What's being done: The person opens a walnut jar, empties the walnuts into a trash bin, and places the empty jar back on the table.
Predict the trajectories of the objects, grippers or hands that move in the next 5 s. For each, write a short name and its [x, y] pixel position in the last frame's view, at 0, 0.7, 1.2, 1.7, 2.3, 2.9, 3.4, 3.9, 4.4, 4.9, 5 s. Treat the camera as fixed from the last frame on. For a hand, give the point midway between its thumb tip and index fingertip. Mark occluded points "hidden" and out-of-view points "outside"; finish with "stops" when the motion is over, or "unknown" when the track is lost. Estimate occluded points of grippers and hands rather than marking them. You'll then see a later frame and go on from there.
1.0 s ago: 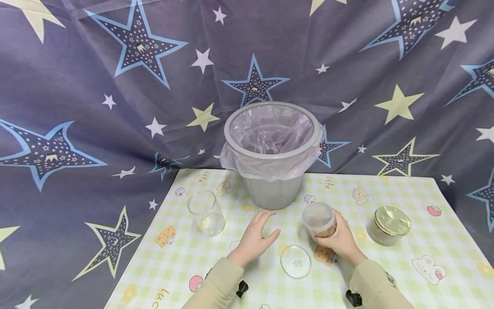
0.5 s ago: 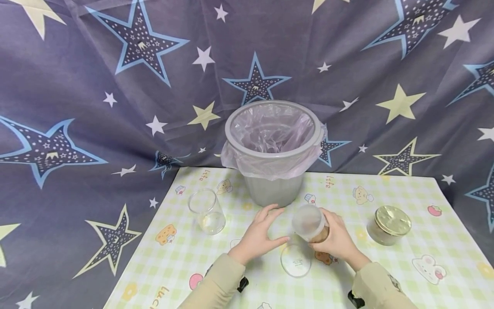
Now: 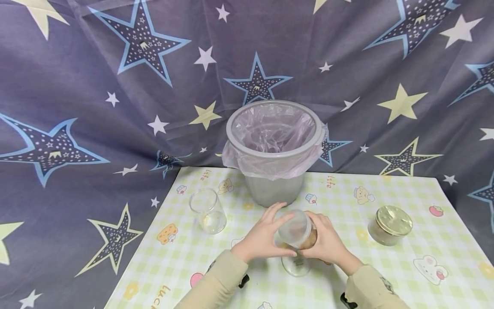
clear plastic jar: [303, 233] [297, 236] [294, 238] [289, 235] [292, 240] stops
translucent jar lid: [294, 227] [286, 230] [283, 232] [280, 224] [279, 234] stops
bunch of walnuts: [308, 239] [301, 241] [296, 243] [291, 239] [295, 244] stops
left hand: [290, 231] [291, 234] [287, 231] [281, 218] [277, 238] [279, 234] [278, 221] [279, 236] [279, 232] [276, 221] [276, 220]
right hand: [293, 230] [286, 233] [281, 234] [279, 231] [282, 237] stops

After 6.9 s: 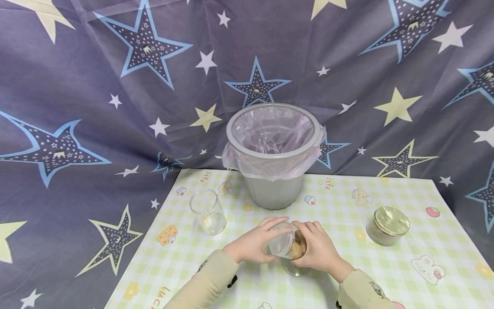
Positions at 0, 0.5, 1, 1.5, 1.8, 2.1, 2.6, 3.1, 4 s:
clear plastic jar: [296, 245] [296, 245] [294, 243] [297, 237] [305, 234] [310, 233] [315, 230] stops
translucent jar lid: [281, 239] [279, 239] [277, 238] [271, 238] [265, 241] [265, 246] [263, 252] [261, 256] [261, 260]
bunch of walnuts: [298, 248] [298, 248] [296, 245] [299, 239] [308, 237] [312, 235] [317, 233] stops
left hand: [278, 243] [279, 240] [277, 236] [271, 234] [265, 237] [262, 240] [260, 246] [257, 251] [256, 258]
right hand: [286, 241] [286, 241] [286, 240] [290, 237] [299, 234] [303, 233] [308, 231] stops

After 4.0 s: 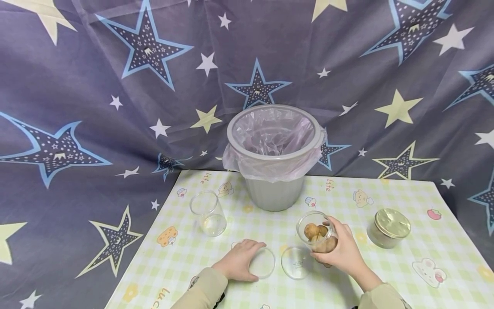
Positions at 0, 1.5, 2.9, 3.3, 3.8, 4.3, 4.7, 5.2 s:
clear plastic jar: [317, 233] [319, 233] [317, 233] [316, 233] [317, 229] [324, 204] [334, 168] [325, 133]
bunch of walnuts: [319, 236] [320, 237] [318, 236] [318, 236] [319, 233] [325, 208] [334, 174] [330, 138]
left hand: [257, 259] [252, 224] [232, 141] [234, 140] stops
right hand: [311, 234] [312, 235] [310, 233] [309, 234] [311, 229] [317, 206] [326, 171] [322, 136]

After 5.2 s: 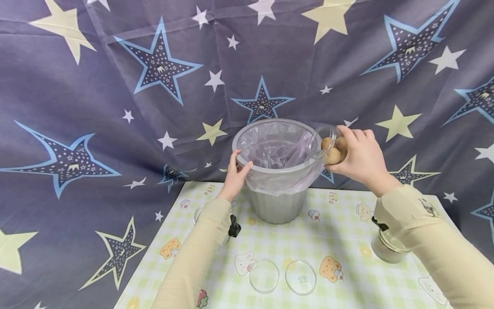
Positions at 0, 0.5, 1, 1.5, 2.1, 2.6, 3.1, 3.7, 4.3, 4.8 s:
clear plastic jar: [328, 145] [318, 138] [317, 140] [316, 141] [314, 141] [313, 139] [312, 140] [306, 141] stops
bunch of walnuts: [333, 150] [324, 142] [321, 147] [316, 146] [314, 146] [313, 145] [313, 145] [309, 148] [308, 148] [300, 150]
right hand: [325, 148] [318, 138] [316, 136] [315, 139] [312, 136] [311, 135] [311, 133] [306, 134] stops

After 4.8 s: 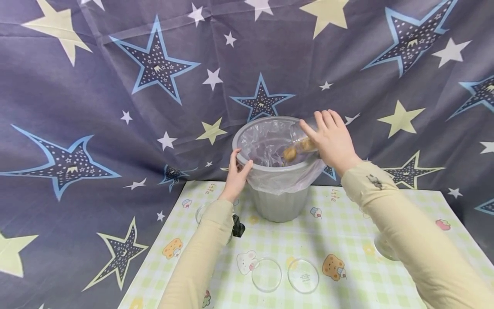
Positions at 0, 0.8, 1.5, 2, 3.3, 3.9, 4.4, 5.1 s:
clear plastic jar: [305, 136] [310, 136] [316, 136] [326, 148] [341, 197] [341, 213] [332, 216] [326, 220]
right hand: [305, 130] [309, 136] [316, 138] [322, 151] [335, 199] [336, 212] [329, 214] [323, 218]

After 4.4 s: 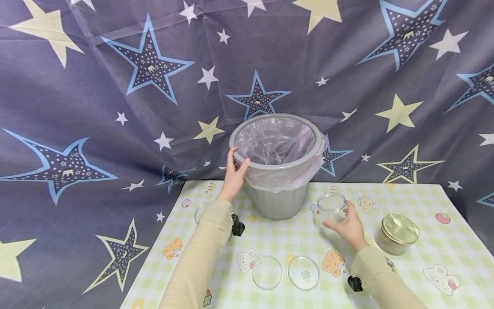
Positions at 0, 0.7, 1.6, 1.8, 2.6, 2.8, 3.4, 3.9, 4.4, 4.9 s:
right hand: [328, 211] [322, 214] [330, 219] [331, 219] [334, 213] [334, 211] [341, 207] [377, 198] [417, 209] [412, 223]

